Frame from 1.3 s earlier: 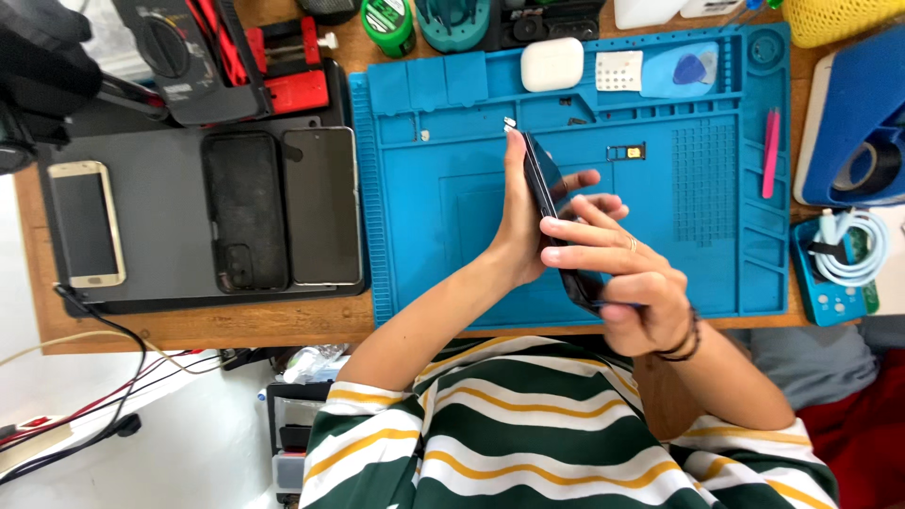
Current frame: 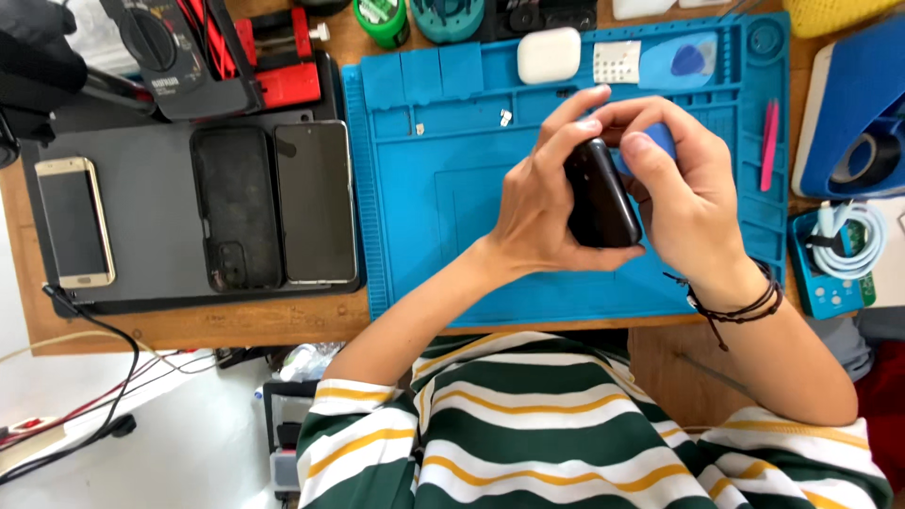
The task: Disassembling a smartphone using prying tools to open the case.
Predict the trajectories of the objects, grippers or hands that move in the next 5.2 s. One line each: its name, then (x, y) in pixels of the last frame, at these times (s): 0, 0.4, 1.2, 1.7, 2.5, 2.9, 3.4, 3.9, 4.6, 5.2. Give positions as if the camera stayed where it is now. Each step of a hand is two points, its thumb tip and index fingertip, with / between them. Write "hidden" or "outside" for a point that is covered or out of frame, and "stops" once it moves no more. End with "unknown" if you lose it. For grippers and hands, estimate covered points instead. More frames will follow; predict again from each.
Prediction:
black smartphone: (602, 194) (606, 210) (592, 218) (595, 218) (597, 184) (600, 163) (603, 154) (542, 137) (520, 133) (542, 176)
blue prying pick: (655, 143) (660, 148) (640, 165) (654, 222) (655, 235) (663, 195) (690, 157) (598, 178) (614, 177) hidden
left hand: (639, 245)/(593, 127) (642, 262)/(600, 141) (626, 281)/(586, 159) (628, 286)/(594, 161) (611, 253)/(589, 118) (603, 168)/(589, 89) (587, 139)/(580, 86) (519, 107)/(519, 82) (508, 102)/(488, 78) (485, 94)/(567, 110)
right hand: (630, 137)/(616, 158) (636, 142)/(619, 159) (615, 150)/(614, 181) (630, 210)/(618, 245) (644, 230)/(630, 232) (653, 194)/(643, 197) (685, 160)/(667, 157) (596, 171)/(590, 178) (597, 172)/(589, 184) (613, 190)/(613, 143)

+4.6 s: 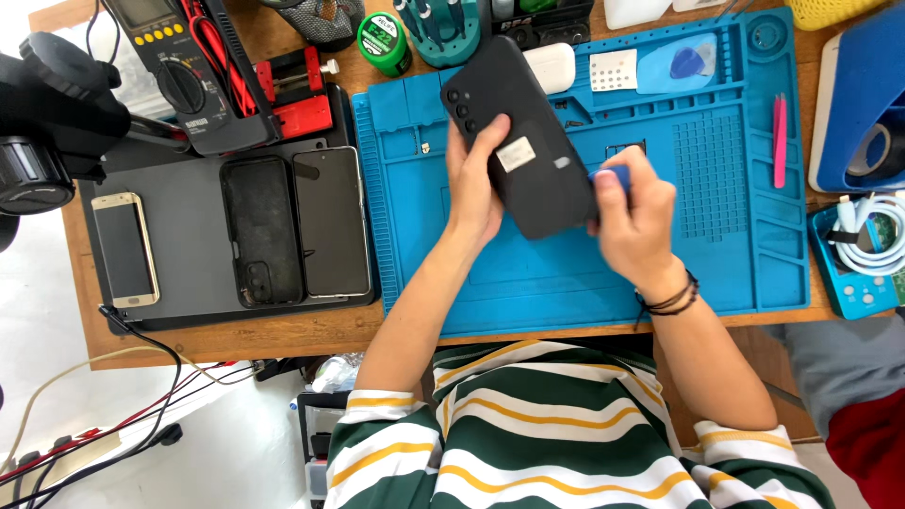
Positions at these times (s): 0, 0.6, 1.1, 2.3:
black smartphone: (519, 141) (540, 182) (536, 242) (543, 228)
left hand: (505, 113)/(486, 91) (479, 107)/(562, 116) (591, 223)/(568, 197) (514, 259)/(491, 209)
right hand: (597, 175)/(591, 187) (618, 191)/(613, 145) (586, 261)/(568, 169) (584, 242)/(600, 166)

